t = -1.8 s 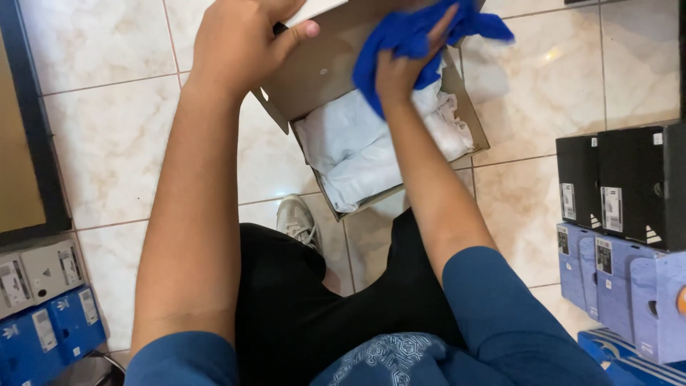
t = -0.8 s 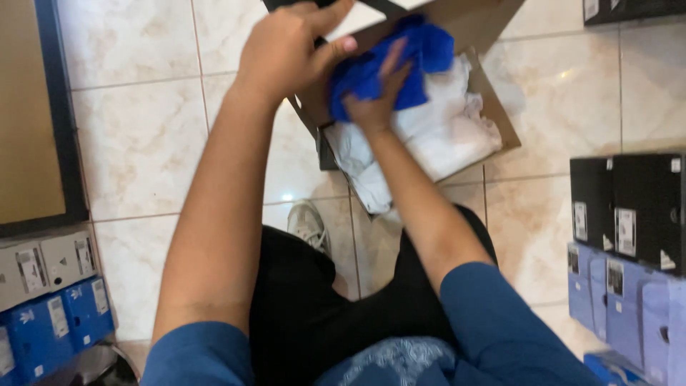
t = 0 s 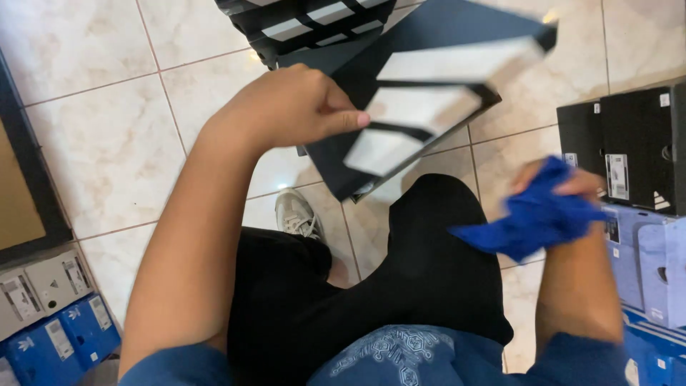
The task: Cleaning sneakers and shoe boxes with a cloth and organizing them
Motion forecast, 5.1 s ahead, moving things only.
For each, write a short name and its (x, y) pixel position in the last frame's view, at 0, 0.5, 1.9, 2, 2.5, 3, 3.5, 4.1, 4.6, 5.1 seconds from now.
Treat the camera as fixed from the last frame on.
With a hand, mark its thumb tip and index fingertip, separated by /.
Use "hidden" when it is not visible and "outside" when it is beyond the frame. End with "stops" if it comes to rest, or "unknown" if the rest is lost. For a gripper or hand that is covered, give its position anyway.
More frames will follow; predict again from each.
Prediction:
blue cleaning cloth: (536, 214) (453, 171) outside outside outside outside outside (556, 180) (435, 136) (389, 139)
black Adidas shoe box: (413, 102) (387, 124) (652, 146) outside (662, 99) (673, 104) outside outside outside hidden
black Adidas shoe box: (322, 58) (322, 58) (322, 58) (322, 58) (322, 58) (322, 58) (322, 58) (322, 58) (322, 58) (395, 143)
left hand: (357, 118)/(343, 118) (339, 114)/(328, 95) outside outside outside outside outside/(679, 41) (370, 235)/(361, 238) (353, 171)/(343, 166) (344, 151)/(323, 145)
right hand: (552, 209)/(531, 191) (467, 125)/(450, 133) outside outside outside outside outside (552, 170)/(558, 149) (420, 164)/(432, 116) (364, 164)/(363, 133)

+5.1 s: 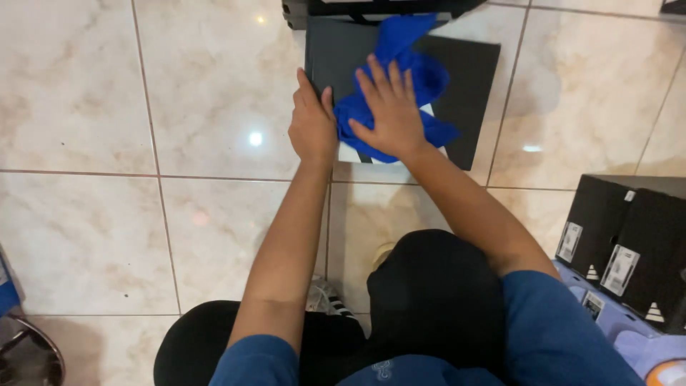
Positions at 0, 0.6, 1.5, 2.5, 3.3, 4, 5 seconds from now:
blue cleaning cloth: (402, 91) (328, 58) (402, 100) (410, 130) (472, 168) (361, 130) (318, 203)
black Adidas shoe box: (405, 94) (400, 123) (403, 107) (411, 111) (410, 107) (426, 113) (406, 109)
left hand: (329, 90)/(300, 69) (326, 108)/(299, 85) (311, 111)/(304, 85) (323, 109)/(313, 84) (323, 110)/(314, 92) (330, 128)/(317, 95) (309, 175)/(296, 196)
right hand: (354, 119)/(366, 70) (301, 49)/(319, 28) (365, 147)/(360, 103) (371, 168)/(380, 125) (474, 154)/(473, 160) (365, 144)/(351, 93) (429, 112)/(455, 74)

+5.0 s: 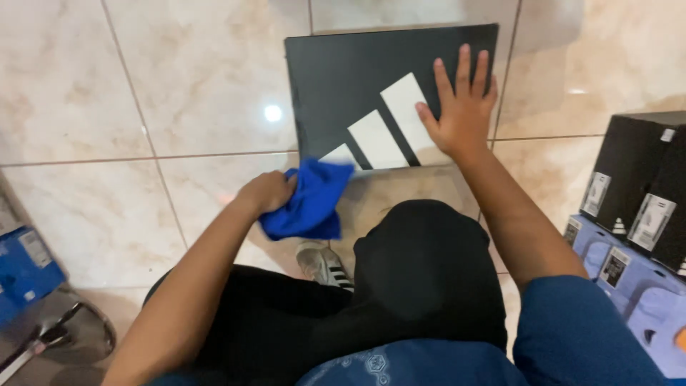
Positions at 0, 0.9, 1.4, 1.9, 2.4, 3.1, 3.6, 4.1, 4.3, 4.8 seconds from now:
blue cleaning cloth: (311, 200) (386, 130) (417, 131) (515, 86) (526, 82) (445, 210) (324, 146) (302, 101) (295, 86) (297, 96)
black Adidas shoe box: (391, 99) (392, 116) (419, 134) (415, 130) (414, 131) (424, 127) (390, 127) (338, 111) (333, 103) (336, 99)
left hand: (299, 174)/(290, 194) (328, 74)/(310, 75) (356, 125)/(349, 117) (358, 116)/(347, 107) (356, 116)/(344, 109) (359, 105)/(349, 101) (313, 160)/(302, 75) (252, 99)/(234, 47) (233, 96)/(215, 43) (234, 98)/(218, 42)
right hand: (414, 100)/(436, 59) (388, 167)/(385, 158) (383, 172)/(394, 149) (491, 109)/(476, 106) (509, 93)/(517, 86) (451, 210)/(448, 196) (318, 196)/(314, 169) unknown

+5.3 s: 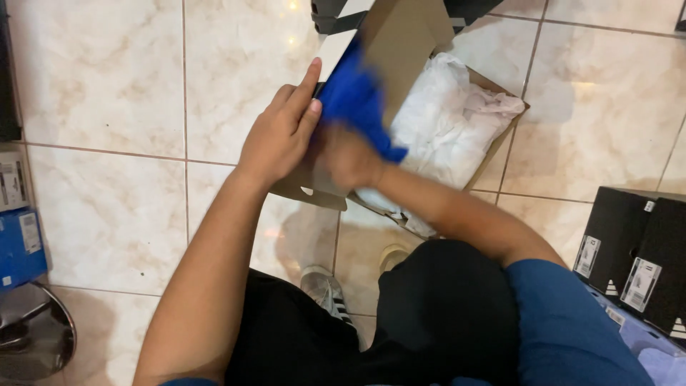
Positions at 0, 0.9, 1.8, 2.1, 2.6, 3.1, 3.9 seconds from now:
blue cleaning cloth: (356, 102) (438, 69) (459, 245) (454, 250) (521, 328) outside hidden
black Adidas shoe box: (397, 123) (400, 128) (425, 151) (431, 153) (523, 206) hidden hidden
left hand: (317, 107)/(317, 63) (328, 109)/(329, 67) (391, 175)/(364, 147) (404, 175)/(379, 143) (498, 250)/(464, 167) unknown
right hand: (327, 147)/(319, 133) (405, 69)/(423, 43) (446, 215)/(447, 196) (432, 227)/(433, 204) (527, 294)/(518, 260) unknown

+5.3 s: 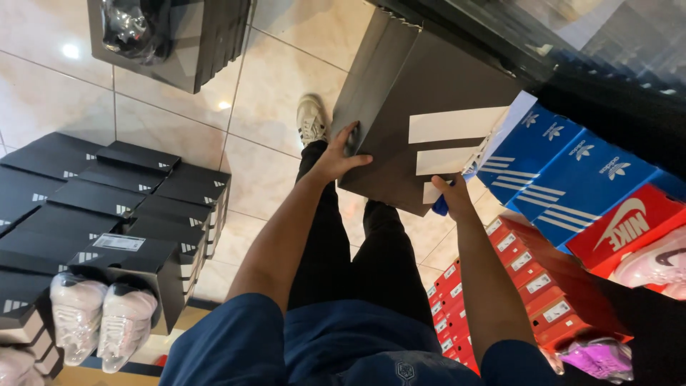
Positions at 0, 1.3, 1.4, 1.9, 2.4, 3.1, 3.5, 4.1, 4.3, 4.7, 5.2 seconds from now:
blue cleaning cloth: (442, 202) outside outside (36, 349) (48, 255) outside (24, 338) outside outside outside outside
black Adidas shoe box: (429, 123) (358, 125) stops
white plastic-wrapped sneaker: (126, 324) (126, 324) (126, 324) (126, 324) (126, 324) (17, 321) outside outside outside outside outside
left hand: (375, 160)/(358, 120) outside outside (52, 369)/(63, 358) (10, 328)/(37, 322) outside outside outside outside outside outside
right hand: (431, 178)/(441, 169) outside outside (19, 358)/(32, 332) (24, 264)/(46, 241) outside (33, 359)/(26, 339) outside outside outside outside

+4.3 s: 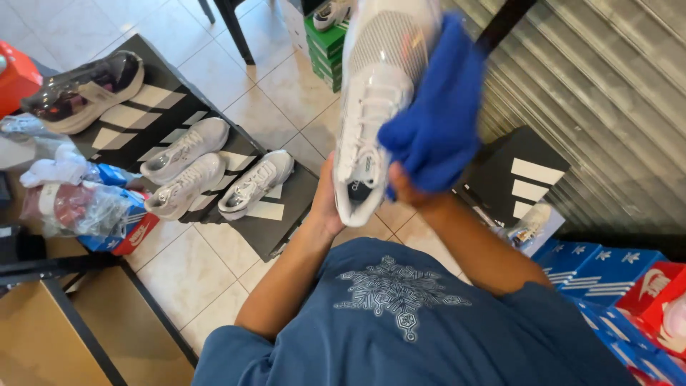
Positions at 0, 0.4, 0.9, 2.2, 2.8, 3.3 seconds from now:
blue cleaning cloth: (439, 113) (475, 131) (383, 147) (399, 130) (372, 49) (382, 137)
white plastic-wrapped sneaker: (381, 107) (388, 102) (343, 94) (340, 122) (363, 146) (318, 102)
left hand: (333, 145)/(371, 156) (358, 166)/(362, 141) (321, 146)/(316, 123) (321, 168)/(314, 138) (338, 185)/(328, 142) (305, 157)/(295, 128)
right hand: (409, 155)/(426, 113) (383, 176)/(400, 110) (364, 223)/(371, 130) (401, 94)/(401, 82) (380, 94)/(377, 34) (388, 92)/(368, 79)

